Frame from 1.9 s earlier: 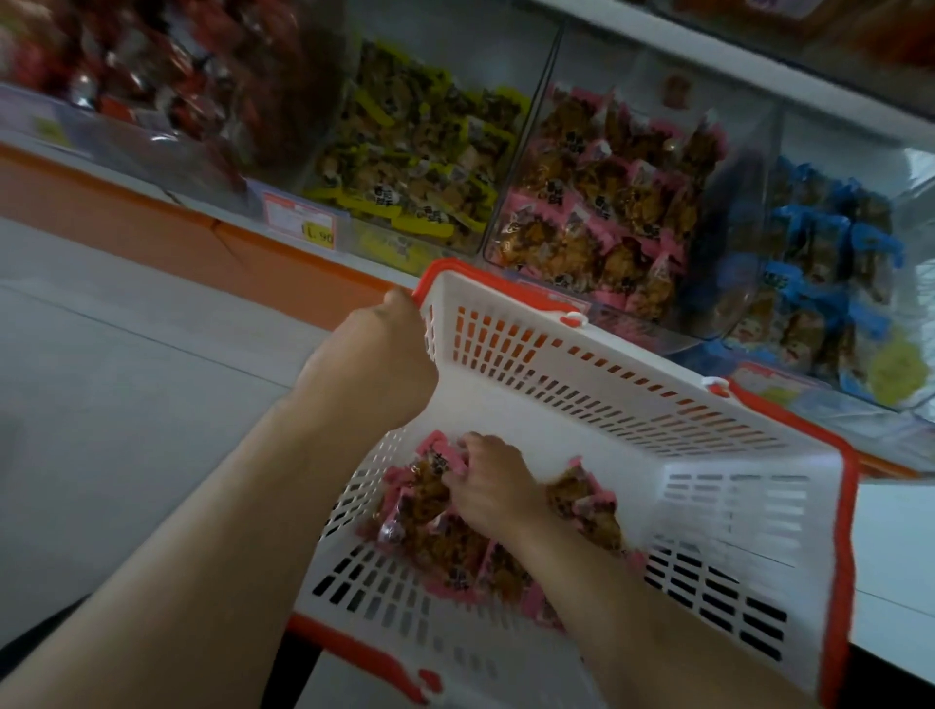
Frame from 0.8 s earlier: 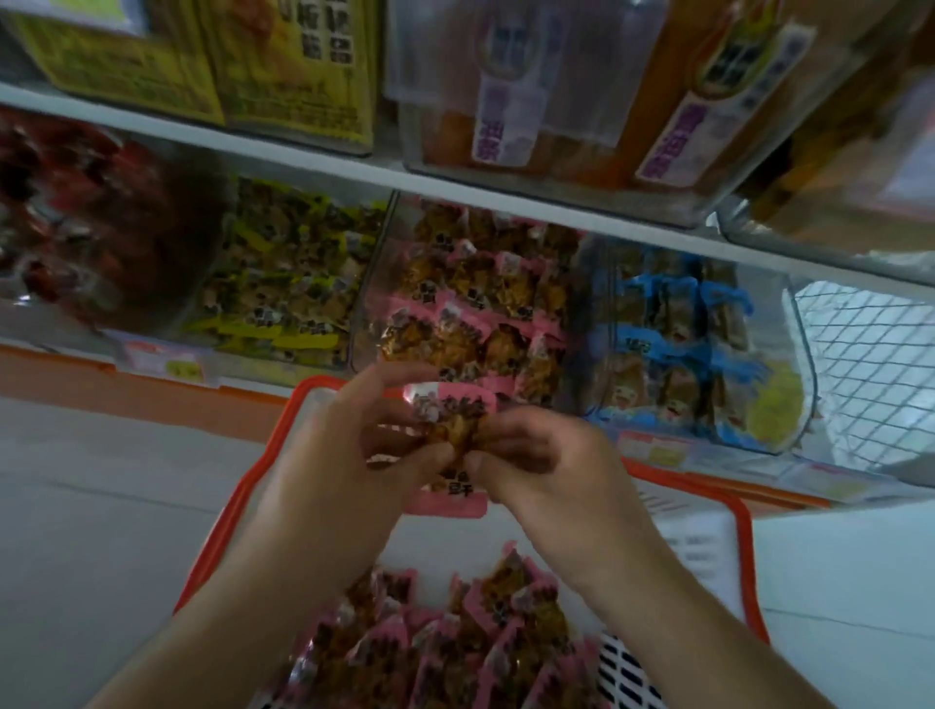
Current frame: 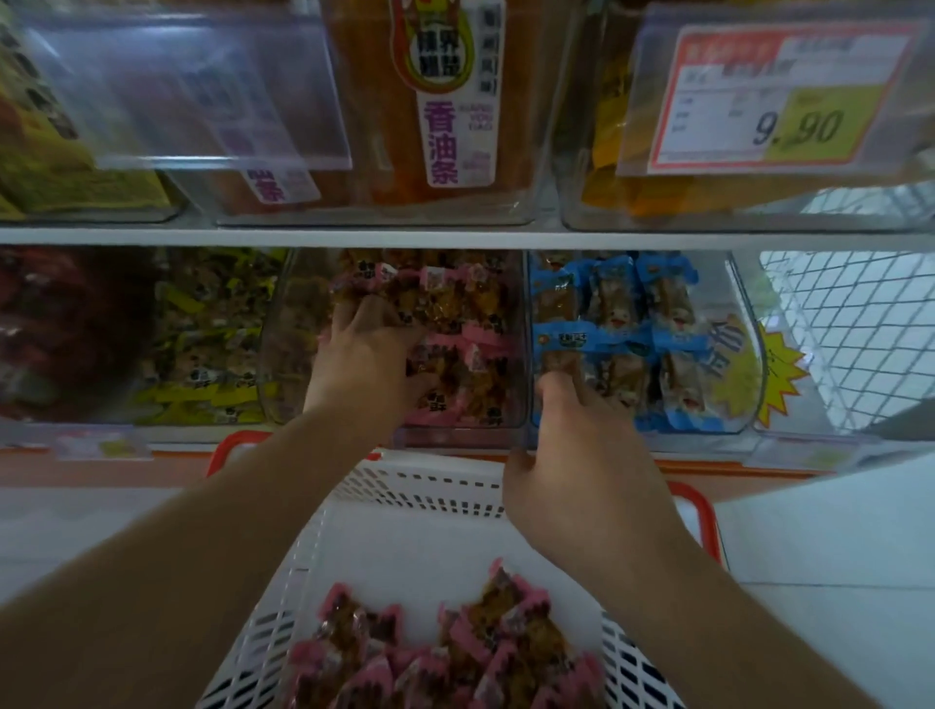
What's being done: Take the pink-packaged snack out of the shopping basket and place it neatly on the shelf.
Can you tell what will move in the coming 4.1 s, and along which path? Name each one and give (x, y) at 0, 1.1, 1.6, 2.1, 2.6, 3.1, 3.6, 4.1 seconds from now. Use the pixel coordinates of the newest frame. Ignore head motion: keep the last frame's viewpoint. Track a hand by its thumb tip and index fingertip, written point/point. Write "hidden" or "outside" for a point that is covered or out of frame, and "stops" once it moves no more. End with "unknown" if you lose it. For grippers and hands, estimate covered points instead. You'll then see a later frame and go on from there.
pink snack packet: hidden (478, 620) (406, 594) (380, 519) (478, 375) (484, 382) (469, 386) (469, 386)
pink snack packet: hidden hidden (532, 632) (532, 632) (532, 632) (532, 632) (532, 632) (504, 622)
left hand: (434, 374)/(428, 326) (250, 549)/(210, 520) (237, 481)/(256, 458) (379, 531)/(355, 442) (457, 367)/(452, 357) (462, 383)/(440, 386) (287, 482)/(283, 437) (231, 581)/(189, 520)
right hand: (519, 444)/(532, 393) (484, 637)/(496, 582) (420, 567)/(419, 549) (401, 451)/(420, 463) (534, 425)/(545, 394) (530, 424)/(546, 385) (483, 565)/(485, 576) (478, 617)/(500, 618)

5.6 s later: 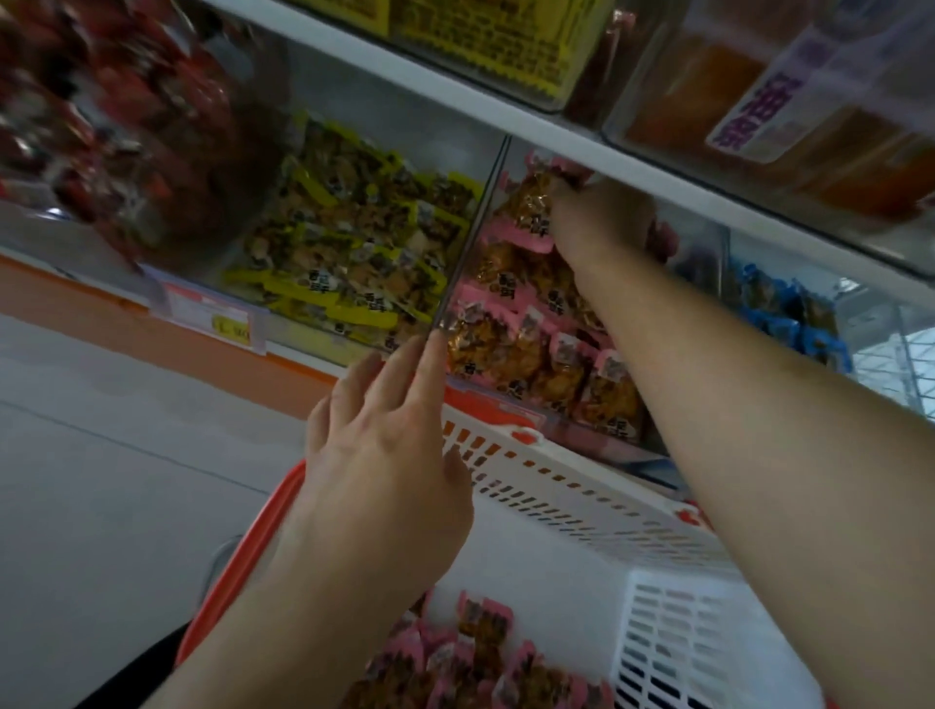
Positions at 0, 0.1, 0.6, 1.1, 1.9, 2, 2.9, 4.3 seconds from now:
pink snack packet: hidden hidden hidden (436, 656) (413, 648) (441, 632) (618, 307) (576, 223)
left hand: (464, 421)/(429, 291) (464, 423)/(426, 291) (462, 426)/(434, 295) (313, 456)/(325, 406) (321, 439)/(321, 382) (367, 404)/(382, 375) (514, 434)/(505, 342) (320, 476)/(326, 429)
right hand: (572, 162)/(575, 174) (551, 162)/(561, 168) (536, 178)/(558, 169) (440, 591)/(424, 565) (396, 632)/(413, 609) (429, 602)/(441, 578) (599, 319)/(630, 269) (434, 605)/(420, 574)

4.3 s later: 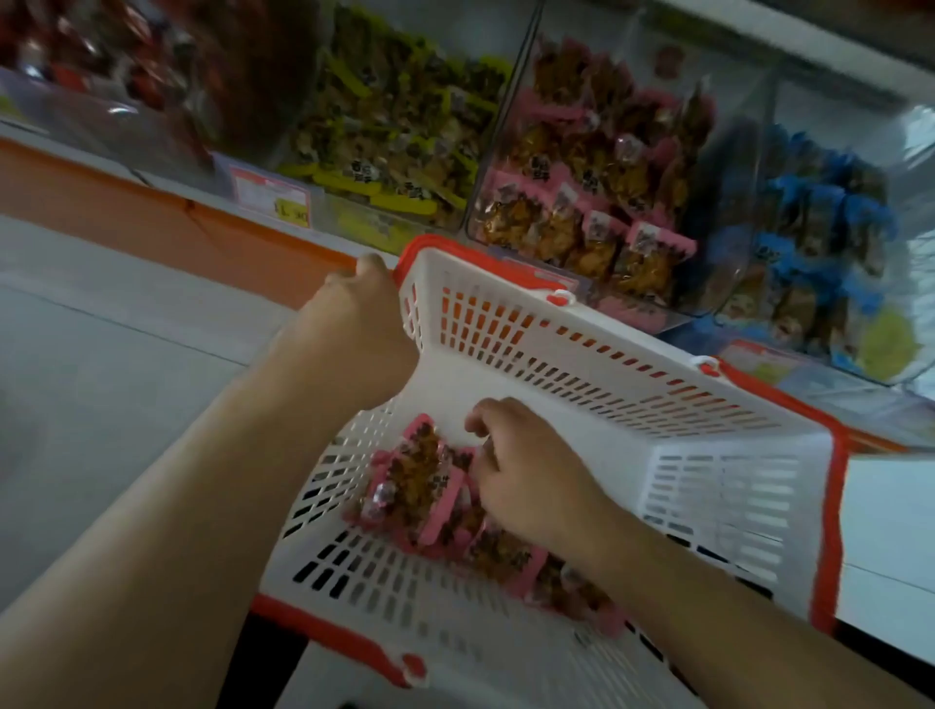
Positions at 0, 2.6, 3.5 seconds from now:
pink snack packet: (470, 504) (675, 106) (683, 119)
left hand: (382, 327)/(383, 291) (647, 107)/(643, 80) (431, 367)/(422, 259)
right hand: (480, 444)/(467, 423) (656, 363)/(724, 276) (507, 523)/(487, 482)

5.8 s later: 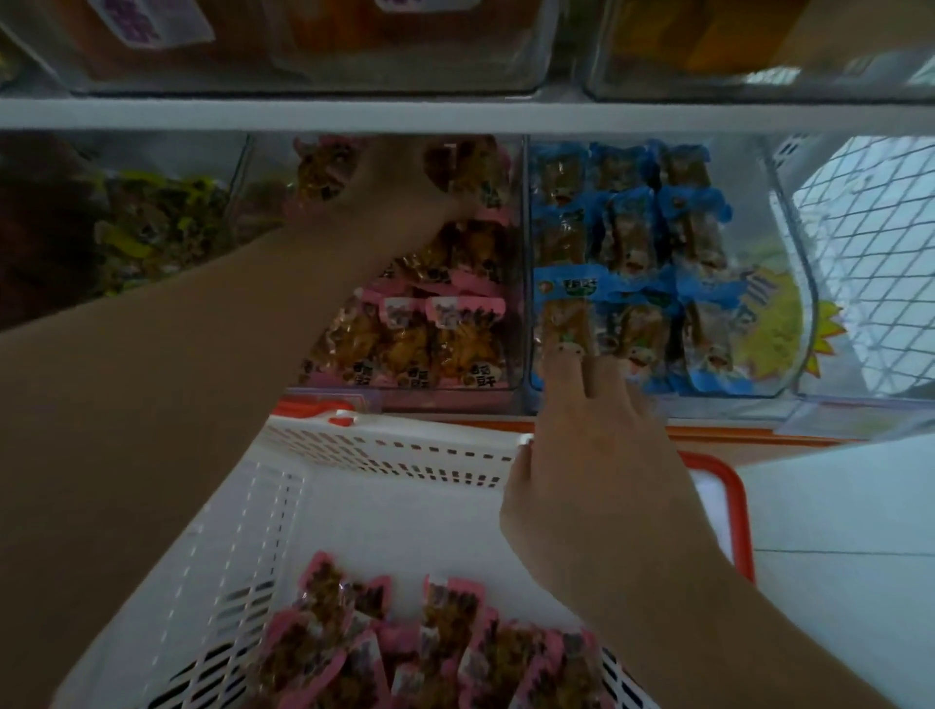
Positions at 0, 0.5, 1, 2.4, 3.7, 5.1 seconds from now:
pink snack packet: hidden hidden hidden (345, 472) (312, 243) (302, 231)
right hand: (504, 453)/(550, 335) (498, 443)/(546, 335) (503, 454)/(537, 362) (335, 468)/(360, 416) (320, 247)/(310, 194) (312, 496)/(318, 475)

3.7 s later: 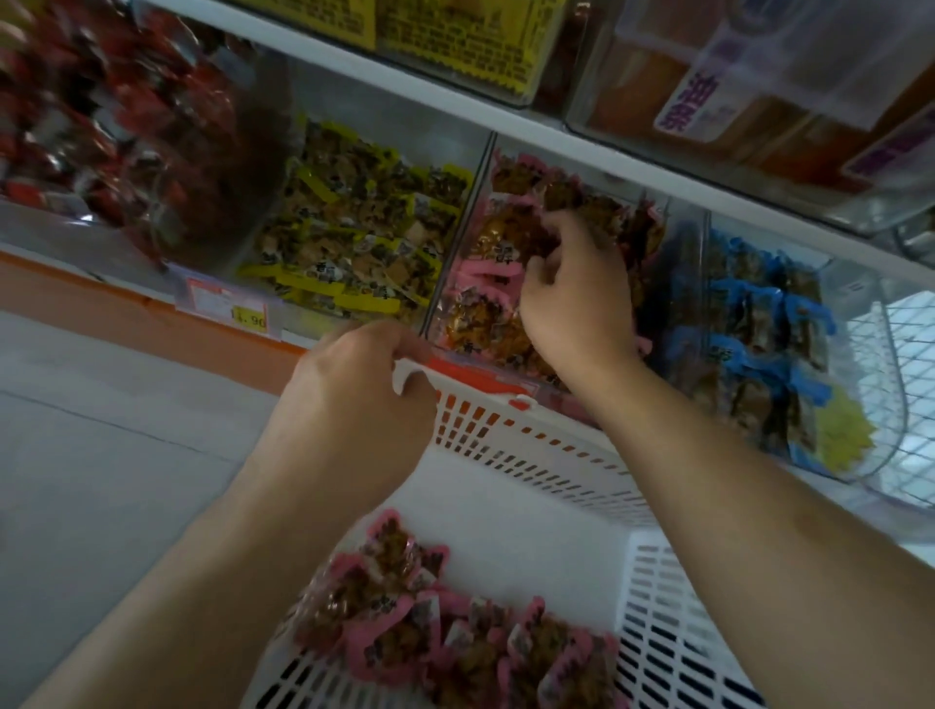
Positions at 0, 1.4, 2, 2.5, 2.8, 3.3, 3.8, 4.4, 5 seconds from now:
pink snack packet: hidden (519, 493) (574, 279) (544, 235) (547, 232) (544, 241) stops
pink snack packet: hidden hidden hidden hidden hidden (375, 579) (355, 560) (571, 477) (596, 233)
left hand: (411, 360)/(431, 347) (540, 488)/(526, 437) (498, 417)/(480, 321) (492, 422)/(477, 323) (489, 414)/(484, 330) (335, 448)/(343, 418) (348, 443)/(343, 426) (552, 466)/(574, 407) (616, 245)/(607, 210)
right hand: (539, 257)/(544, 211) (544, 461)/(545, 445) (559, 295)/(594, 247) (544, 256)/(563, 208) (546, 250)/(563, 207) (456, 552)/(454, 522) (372, 579)/(369, 563) (575, 462)/(580, 469) (649, 478)/(682, 415)

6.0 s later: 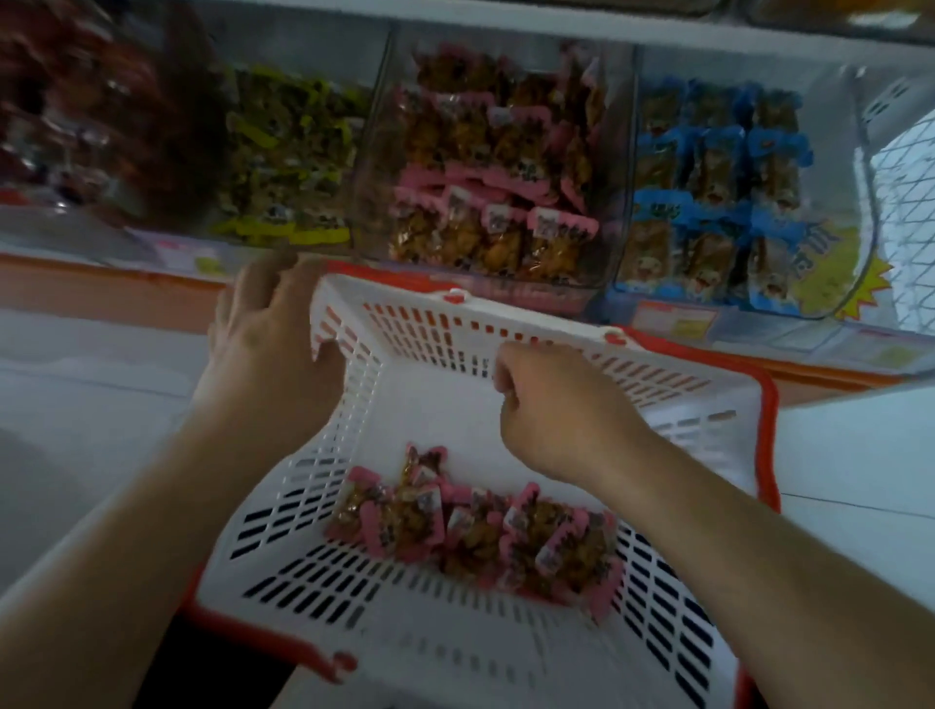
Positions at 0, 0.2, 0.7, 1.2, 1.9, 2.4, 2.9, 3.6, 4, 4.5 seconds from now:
pink snack packet: (412, 519) (412, 519) (394, 512) (465, 446) (533, 221) (576, 160) (580, 157) (566, 155) stops
pink snack packet: hidden hidden hidden (415, 514) (415, 514) (415, 514) (415, 514) (415, 514) (403, 516) (464, 361)
left hand: (326, 352)/(330, 271) (335, 396)/(294, 332) (312, 329)/(290, 294) (454, 400)/(469, 343) (551, 260)/(544, 164) (576, 174)/(574, 105) (578, 171)/(578, 102) (322, 386)/(264, 326) (318, 370)/(280, 344) (425, 378)/(429, 342)
right hand: (518, 396)/(501, 385) (467, 496)/(451, 467) (416, 521)/(390, 497) (475, 399)/(477, 357) (614, 326)/(640, 258) (591, 338)/(630, 268) (600, 329)/(627, 275) (475, 509)/(466, 463) (410, 505)/(417, 510) (482, 329)/(498, 318)

